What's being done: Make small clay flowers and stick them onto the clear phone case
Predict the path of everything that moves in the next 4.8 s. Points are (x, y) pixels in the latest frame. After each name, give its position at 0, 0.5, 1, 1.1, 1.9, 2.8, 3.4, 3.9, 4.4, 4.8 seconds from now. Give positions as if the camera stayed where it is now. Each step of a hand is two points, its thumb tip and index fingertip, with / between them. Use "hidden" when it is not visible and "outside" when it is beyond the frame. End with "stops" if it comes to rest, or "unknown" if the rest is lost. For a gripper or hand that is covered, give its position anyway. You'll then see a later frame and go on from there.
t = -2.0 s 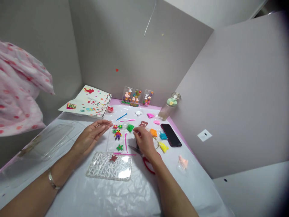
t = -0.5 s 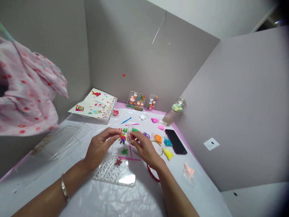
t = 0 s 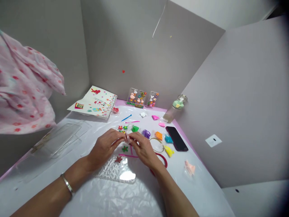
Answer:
brown clay packet: (128, 138) (129, 140) (127, 135) (128, 135) (148, 125) (146, 123) stops
yellow clay packet: (169, 151) (169, 151) (169, 151) (169, 151) (169, 151) (141, 143) (136, 145) (135, 145) (135, 146) (155, 132)
left hand: (124, 140)/(128, 139) (125, 140)/(128, 139) (123, 136)/(127, 137) (126, 139)/(127, 136) (126, 136)/(125, 134) (129, 142)/(131, 144) (129, 145)/(131, 144) (129, 145)/(130, 145) (127, 145)/(127, 147) (125, 134)/(127, 137)
right hand: (130, 140)/(125, 141) (130, 140)/(126, 140) (130, 138)/(127, 134) (130, 138)/(127, 133) (153, 129)/(153, 120) (139, 146)/(139, 142) (136, 148)/(134, 146) (135, 147)/(133, 146) (133, 149)/(132, 146) (155, 132)/(157, 132)

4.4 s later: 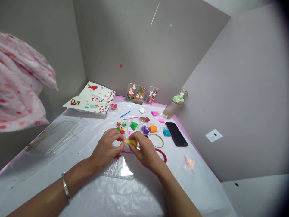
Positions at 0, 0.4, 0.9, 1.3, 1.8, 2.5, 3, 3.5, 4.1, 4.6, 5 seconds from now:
yellow clay packet: (132, 143) (154, 128) (159, 134) (164, 139) stops
pink sculpting tool: (128, 152) (128, 152) (128, 152) (128, 152) (127, 152) (126, 144) (124, 146) (122, 146) (122, 148) stops
left hand: (125, 142)/(124, 144) (122, 131)/(124, 134) (118, 131)/(122, 127) (120, 132)/(119, 135) (119, 136)/(118, 135) (118, 132)/(118, 130) (117, 131)/(116, 132) (117, 132)/(117, 133) (116, 149)/(113, 153) (113, 153)/(112, 156) (112, 155)/(113, 158)
right hand: (131, 145)/(130, 143) (154, 128)/(156, 128) (155, 131)/(153, 128) (132, 139)/(128, 140) (134, 148)/(130, 152) (130, 149)/(126, 148) (121, 151)/(119, 153) (120, 152)/(119, 155) (119, 154)/(119, 156) (122, 152)/(121, 153) (122, 153)/(119, 153)

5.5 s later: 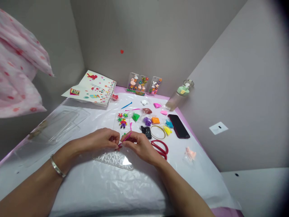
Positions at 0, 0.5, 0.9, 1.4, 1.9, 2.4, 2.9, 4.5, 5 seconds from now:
pink sculpting tool: (127, 137) (127, 137) (127, 137) (128, 135) (129, 135) (130, 134) (130, 134) (139, 131) (134, 138)
right hand: (123, 143)/(120, 143) (125, 142)/(120, 143) (125, 143)/(121, 145) (124, 141)/(125, 142) (125, 138)/(128, 141) (126, 138)/(129, 141) (126, 138)/(129, 141) (142, 133)/(141, 130) (129, 142)/(128, 139)

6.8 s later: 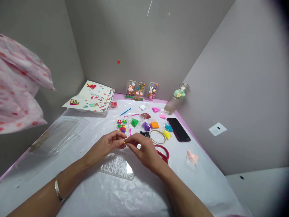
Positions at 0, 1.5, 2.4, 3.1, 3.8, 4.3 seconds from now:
right hand: (127, 144)/(126, 144) (127, 143)/(127, 143) (128, 140)/(128, 142) (129, 139)/(131, 137) stops

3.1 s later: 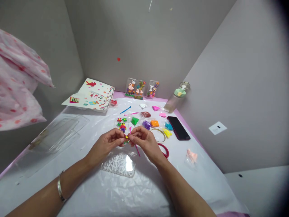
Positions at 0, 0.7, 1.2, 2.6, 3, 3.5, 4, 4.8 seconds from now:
left hand: (127, 138)/(125, 139) (125, 137)/(125, 136) (125, 138)/(126, 136) (125, 138)/(124, 136) (126, 138)/(126, 137) (125, 137)/(125, 137) (126, 138)/(126, 138) (127, 140)/(126, 131)

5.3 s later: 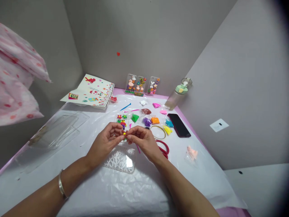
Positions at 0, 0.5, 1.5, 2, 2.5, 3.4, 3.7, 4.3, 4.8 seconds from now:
brown clay flower: (125, 134) (126, 134) (125, 134) (125, 134) (124, 135) (124, 136) (128, 141) (134, 152) (134, 154)
red-handled scissors: (161, 148) (161, 148) (161, 148) (161, 148) (161, 148) (161, 148) (153, 150) (163, 178) (159, 179)
left hand: (125, 135)/(123, 129) (125, 135)/(124, 127) (125, 133)/(125, 131) (125, 134)/(125, 134) (126, 136)/(125, 132) (125, 134)/(125, 132) (129, 139)/(128, 135) (135, 154)/(136, 147) (134, 159)/(136, 150)
right hand: (126, 137)/(127, 135) (126, 135)/(128, 135) (125, 138)/(127, 136) (126, 136)/(128, 135) (125, 137)/(127, 136) (154, 137)/(151, 135) (163, 157)/(153, 148) (158, 196)/(153, 164) (154, 190)/(149, 175)

